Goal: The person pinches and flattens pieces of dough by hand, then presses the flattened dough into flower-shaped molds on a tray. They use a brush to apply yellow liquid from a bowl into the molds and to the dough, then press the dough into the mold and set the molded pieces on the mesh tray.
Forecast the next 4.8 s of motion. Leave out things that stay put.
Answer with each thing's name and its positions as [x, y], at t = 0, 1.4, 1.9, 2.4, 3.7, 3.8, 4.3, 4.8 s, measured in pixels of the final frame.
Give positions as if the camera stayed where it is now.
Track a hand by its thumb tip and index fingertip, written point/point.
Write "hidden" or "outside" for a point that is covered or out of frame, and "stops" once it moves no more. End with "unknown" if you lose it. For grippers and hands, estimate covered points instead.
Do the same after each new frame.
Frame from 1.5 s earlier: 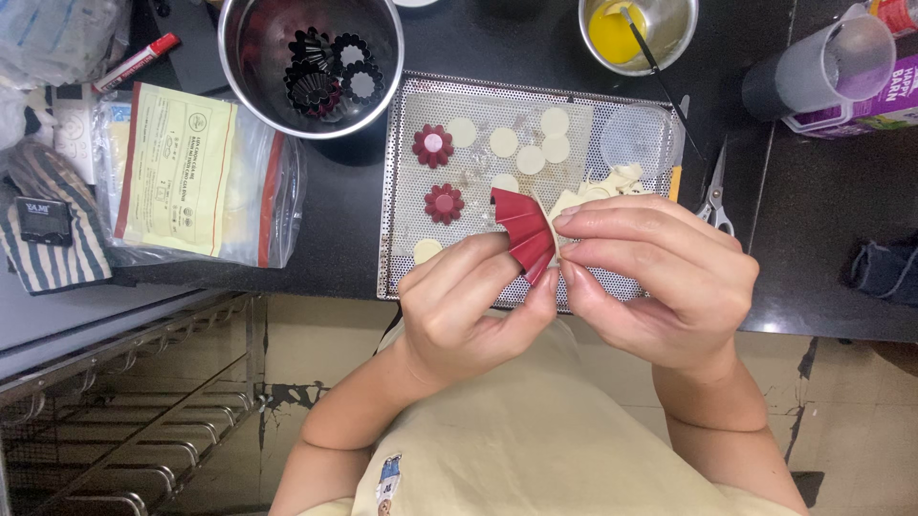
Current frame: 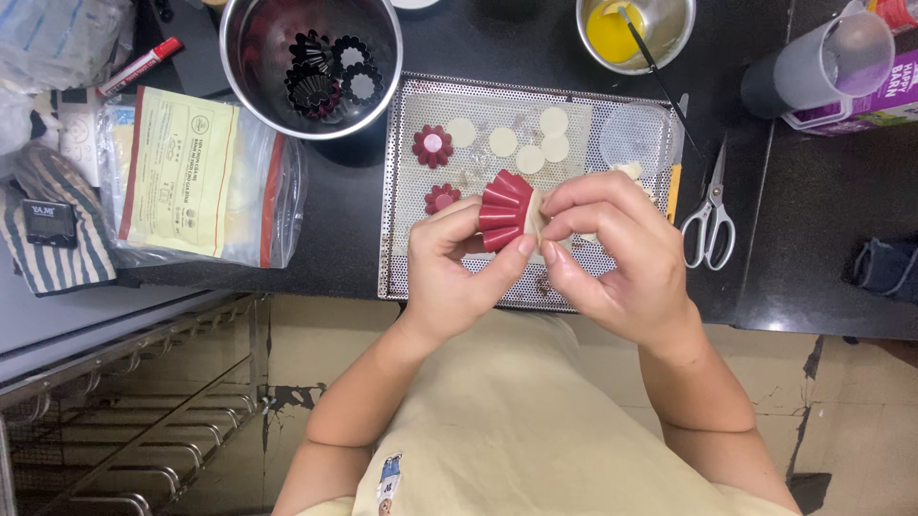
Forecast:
red fluted mold: [505, 211] [493, 203] [475, 203] [457, 194] [485, 194] [482, 194] [470, 200] [508, 202]
round dough sheet: [535, 222] [517, 216] [492, 209] [474, 197] [486, 210] [487, 208] [495, 214] [537, 225]
round dough sheet: hidden [576, 192] [554, 198] stops
black-handled brush: [660, 79] [660, 79] [660, 79] [761, 122] [719, 224] [738, 122] [652, 77] [652, 77]
left hand: [528, 240]/[531, 213] [486, 218]/[503, 206] [461, 214]/[486, 206] [449, 202]/[472, 192] [447, 208]/[482, 191] [452, 207]/[485, 202] [468, 226]/[484, 210] [513, 239]/[520, 214]
right hand: [546, 244]/[556, 230] [610, 184]/[595, 186] [640, 91]/[685, 76] [775, 106]/[761, 105] [864, 231]/[819, 237] [860, 179]/[827, 182] [586, 145]/[572, 130] [549, 229]/[558, 217]

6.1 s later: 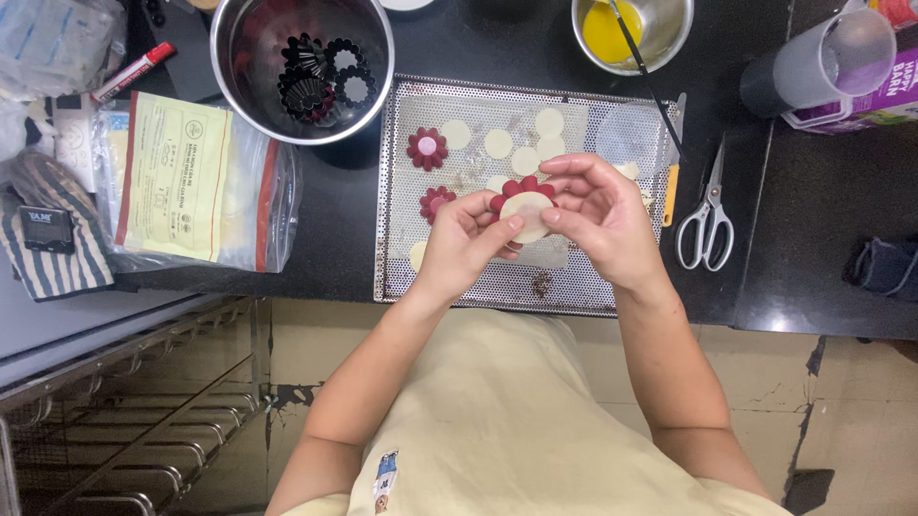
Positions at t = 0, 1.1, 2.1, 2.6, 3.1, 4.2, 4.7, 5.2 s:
red fluted mold: [524, 198] [518, 207] [391, 176] [373, 211] [453, 217] [473, 253] [486, 281] [497, 300]
red fluted mold: [436, 204] [436, 204] [436, 204] [442, 197] [496, 228] [472, 237] [478, 289] [491, 306]
round dough sheet: [526, 216] [521, 223] [398, 177] [378, 199] [474, 218] hidden hidden hidden
left hand: [516, 220]/[522, 213] [489, 215]/[509, 220] [371, 197]/[394, 179] [357, 223]/[378, 208] [453, 249]/[466, 233] [502, 263]/[492, 237] [475, 313]/[463, 266] [493, 329]/[475, 286]
right hand: [544, 213]/[544, 168] [533, 219]/[534, 179] [453, 227]/[452, 174] [436, 221]/[432, 189] [496, 257]/[502, 196] [463, 259]/[474, 208] [497, 305]/[511, 281] [508, 318]/[513, 292]

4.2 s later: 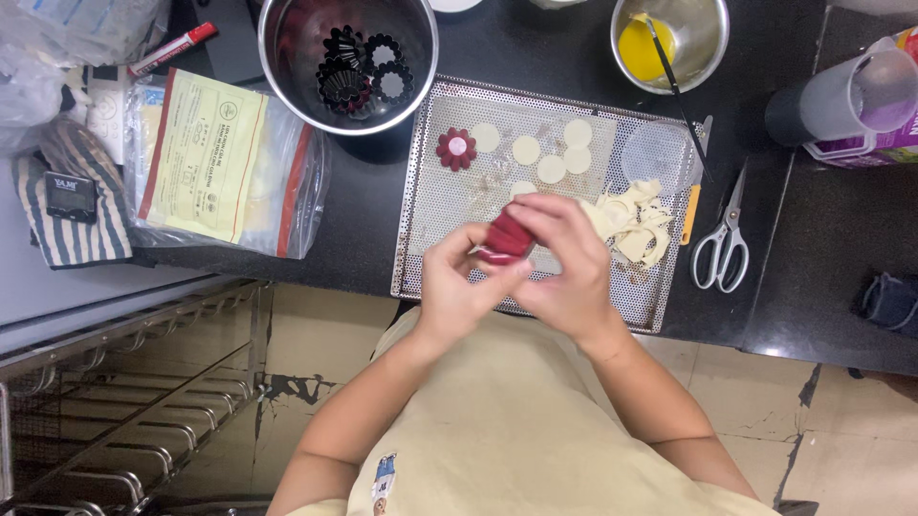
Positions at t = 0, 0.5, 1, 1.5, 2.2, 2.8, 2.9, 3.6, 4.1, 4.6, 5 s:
red fluted mold: [498, 254] [511, 283] [524, 302] [544, 308] [631, 333] [475, 240] [463, 234] hidden hidden hidden hidden
red fluted mold: [508, 236] [512, 288] [526, 306] [562, 310] [677, 356] [482, 238] [467, 233] [447, 200] stops
red fluted mold: hidden hidden hidden hidden hidden hidden hidden hidden hidden [364, 85] [431, 113]
left hand: [525, 266]/[516, 240] [497, 314]/[489, 266] [517, 330]/[503, 286] [535, 332]/[535, 284] [597, 343]/[636, 310] [474, 257]/[471, 220] [459, 246]/[457, 218] [447, 208]/[437, 203] [367, 105]/[357, 88] [371, 69]/[366, 78] [431, 97]/[437, 99]
right hand: [488, 259]/[507, 209] [520, 307]/[537, 284] [532, 320]/[541, 294] [553, 331]/[574, 309] [626, 364]/[670, 353] [477, 265]/[477, 235] [455, 255]/[452, 224] [447, 167]/[431, 118] [551, 208]/[559, 195] [582, 221]/[591, 206] [398, 135]/[401, 65]

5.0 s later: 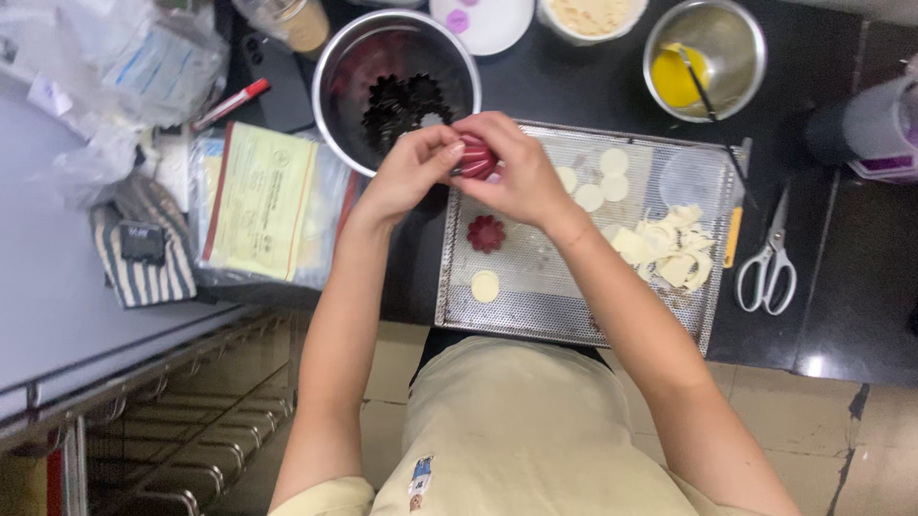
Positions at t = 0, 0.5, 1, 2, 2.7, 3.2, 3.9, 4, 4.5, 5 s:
black-handled brush: [714, 122] [714, 122] [714, 122] [714, 122] [766, 144] [809, 195] [664, 274] [674, 274] [665, 270] [671, 288]
red fluted mold: [475, 156] hidden hidden [535, 260] stops
black fluted mold: hidden [559, 238] [584, 289] [586, 275] stops
left hand: [473, 139]/[478, 139] [411, 119]/[397, 87] [576, 315]/[598, 263] [480, 261]/[474, 242] [481, 293]/[475, 264] [533, 215]/[534, 209] [549, 208]/[537, 206] [560, 213]/[545, 209] [564, 218]/[554, 212] [554, 212]/[545, 208]
right hand: [443, 177]/[446, 113] [558, 236]/[550, 202] [608, 279]/[575, 238] [713, 137]/[764, 122] [783, 126]/[774, 123] [869, 201]/[848, 196] [693, 277]/[682, 272] [713, 278]/[698, 271] [690, 280]/[679, 274] [686, 295]/[677, 288]

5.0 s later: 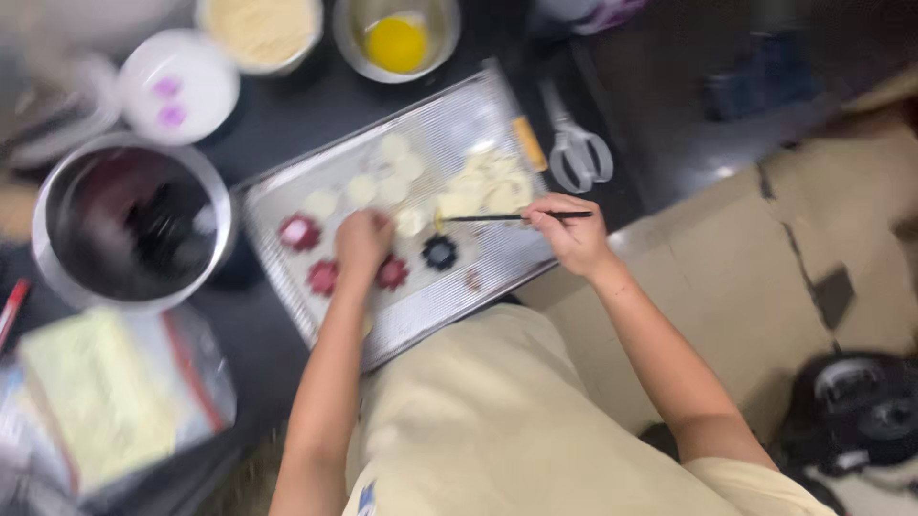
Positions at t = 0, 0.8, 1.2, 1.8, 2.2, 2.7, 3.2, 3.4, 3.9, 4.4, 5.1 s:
black-handled brush: [512, 218] [513, 181] [476, 174] [467, 174] [458, 174] [439, 183] [473, 51] [469, 60] [498, 72] stops
red fluted mold: [392, 271] [392, 271] [392, 271] [392, 271] [392, 271] [392, 271] [392, 271] [392, 271] [392, 271] [391, 253] [393, 253]
round dough sheet: [410, 221] [410, 221] [410, 221] [410, 221] [410, 221] [410, 221] [360, 217] [358, 213] [386, 266] [392, 270] [390, 257]
left hand: [396, 215]/[389, 215] [349, 209]/[343, 201] [360, 234]/[358, 230] [368, 209]/[356, 218] [369, 213]/[357, 218] [365, 210]/[354, 212] [361, 200]/[355, 203] [370, 204]/[362, 207] [394, 264]/[387, 257] [403, 271]/[394, 266] [403, 249]/[386, 244]
right hand: [533, 214]/[524, 213] [556, 176]/[544, 175] [514, 152]/[503, 155] [499, 142]/[491, 150] [472, 142]/[472, 152] [457, 153]/[458, 162] [526, 9]/[508, 21] [492, 35]/[481, 35] [431, 249]/[423, 214] [414, 279]/[388, 236] [401, 276]/[389, 239]

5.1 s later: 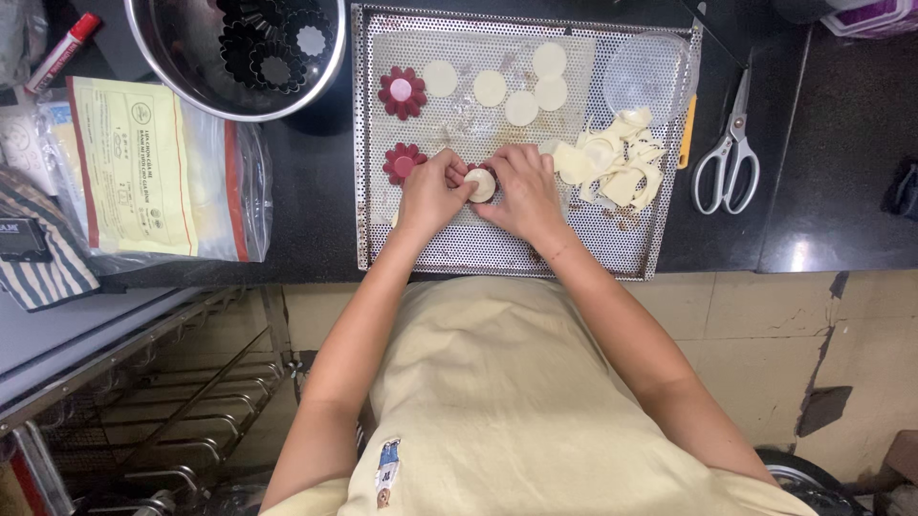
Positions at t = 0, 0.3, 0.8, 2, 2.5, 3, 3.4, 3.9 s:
red fluted mold: [478, 178] [478, 177] [475, 176] [483, 163] [492, 163] [497, 169] stops
round dough sheet: [480, 185] [481, 184] [476, 183] [493, 174] [492, 177] [510, 178] [511, 182] [501, 192]
left hand: [485, 177]/[471, 163] [484, 178]/[471, 163] [483, 178]/[470, 164] [495, 178]/[483, 135] [493, 178]/[484, 136] [461, 163]/[489, 140] [470, 166]/[488, 141] [468, 189]/[480, 147]
right hand: [468, 203]/[475, 159] [465, 204]/[474, 159] [460, 198]/[479, 155] [485, 204]/[496, 140] [484, 224]/[509, 126] [508, 171]/[515, 108] [504, 186]/[509, 113] [529, 192]/[516, 138]

